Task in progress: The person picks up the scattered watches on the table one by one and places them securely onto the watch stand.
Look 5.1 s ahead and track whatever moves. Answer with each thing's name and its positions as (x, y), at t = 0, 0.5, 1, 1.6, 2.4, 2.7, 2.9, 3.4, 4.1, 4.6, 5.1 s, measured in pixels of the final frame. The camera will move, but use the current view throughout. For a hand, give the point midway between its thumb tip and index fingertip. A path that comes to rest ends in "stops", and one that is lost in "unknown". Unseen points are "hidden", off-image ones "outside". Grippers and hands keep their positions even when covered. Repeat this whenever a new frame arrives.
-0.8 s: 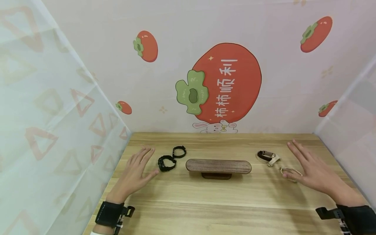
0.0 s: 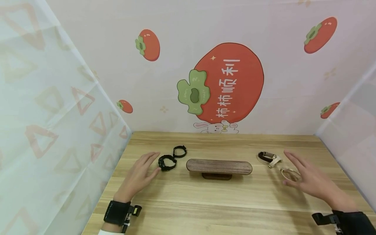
cream-strap watch with white dial: (291, 176) (291, 176) (291, 176) (288, 176) (281, 175) (275, 176) (269, 177) (252, 181) (236, 181) (234, 181) (230, 177)
left hand: (156, 162) (160, 165) (165, 168) (167, 171) (174, 173) (179, 173) (184, 174) (196, 177) (214, 181) (225, 181) (224, 177)
right hand: (281, 166) (282, 173) (291, 181) (292, 183) (284, 183) (274, 180) (267, 180) (251, 183) (236, 184) (231, 182) (228, 177)

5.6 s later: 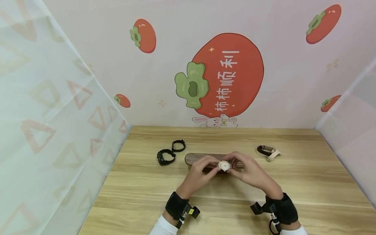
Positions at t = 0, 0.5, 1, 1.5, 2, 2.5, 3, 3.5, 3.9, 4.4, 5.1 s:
cream-strap watch with white dial: (224, 166) (221, 163) (219, 160) (220, 160) (218, 160) (217, 160) (218, 161) (219, 162) (222, 160) (234, 162) (248, 160)
left hand: (218, 168) (216, 164) (213, 162) (214, 163) (213, 162) (214, 161) (214, 163) (213, 163) (204, 159) (194, 160) (189, 161)
right hand: (223, 167) (220, 164) (219, 164) (219, 162) (218, 160) (217, 160) (216, 163) (217, 164) (220, 163) (231, 163) (247, 163)

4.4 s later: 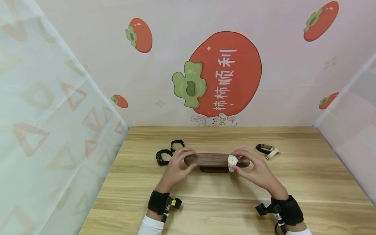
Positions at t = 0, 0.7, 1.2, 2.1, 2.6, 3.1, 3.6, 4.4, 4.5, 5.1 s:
cream-strap watch with white dial: (233, 161) (247, 160) (252, 160) (254, 159) (249, 159) (248, 160) (245, 160) (241, 160) (240, 160) (234, 160)
right hand: (230, 163) (246, 162) (251, 161) (252, 160) (248, 160) (246, 161) (244, 161) (239, 161) (239, 161) (232, 161)

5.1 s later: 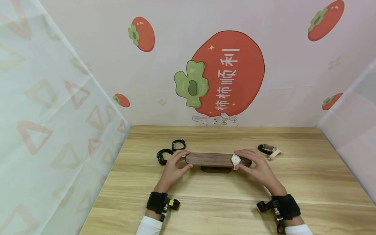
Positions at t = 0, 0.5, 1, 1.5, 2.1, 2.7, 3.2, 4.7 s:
cream-strap watch with white dial: (236, 160) (233, 160) (233, 160) (232, 159) (229, 160) (226, 160) (222, 160) (222, 160)
right hand: (234, 161) (231, 161) (232, 162) (230, 161) (227, 161) (223, 161) (219, 161) (235, 154)

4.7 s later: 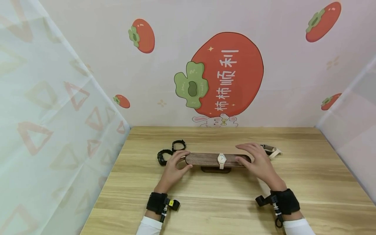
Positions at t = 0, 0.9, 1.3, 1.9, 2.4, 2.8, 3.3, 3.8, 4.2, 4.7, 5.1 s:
brown leather-strap watch: (268, 149) (268, 149) (266, 150) (265, 150) (261, 149) (258, 151) (259, 154) (257, 154) (246, 156) (226, 160) (221, 160)
left hand: (188, 161) (189, 161) (188, 161) (188, 161) (188, 161) (188, 161) (188, 162) (189, 161) (193, 161) (204, 162) (212, 165)
right hand: (235, 154) (266, 146) (268, 150) (266, 151) (263, 150) (260, 151) (260, 155) (259, 155) (247, 157) (228, 160) (220, 161)

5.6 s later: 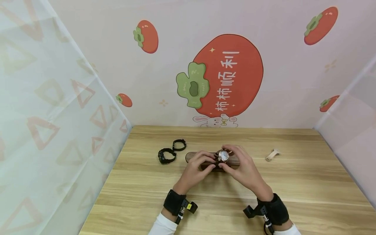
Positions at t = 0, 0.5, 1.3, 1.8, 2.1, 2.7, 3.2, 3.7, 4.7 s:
brown leather-strap watch: (223, 156) (220, 157) (218, 159) (219, 160) (219, 161) (221, 161) (228, 160) (235, 158) (248, 156)
left hand: (213, 165) (215, 160) (215, 161) (216, 162) (216, 162) (215, 162) (207, 159) (200, 159) (191, 159)
right hand: (220, 156) (218, 157) (217, 162) (217, 163) (217, 163) (219, 164) (225, 163) (232, 161) (247, 158)

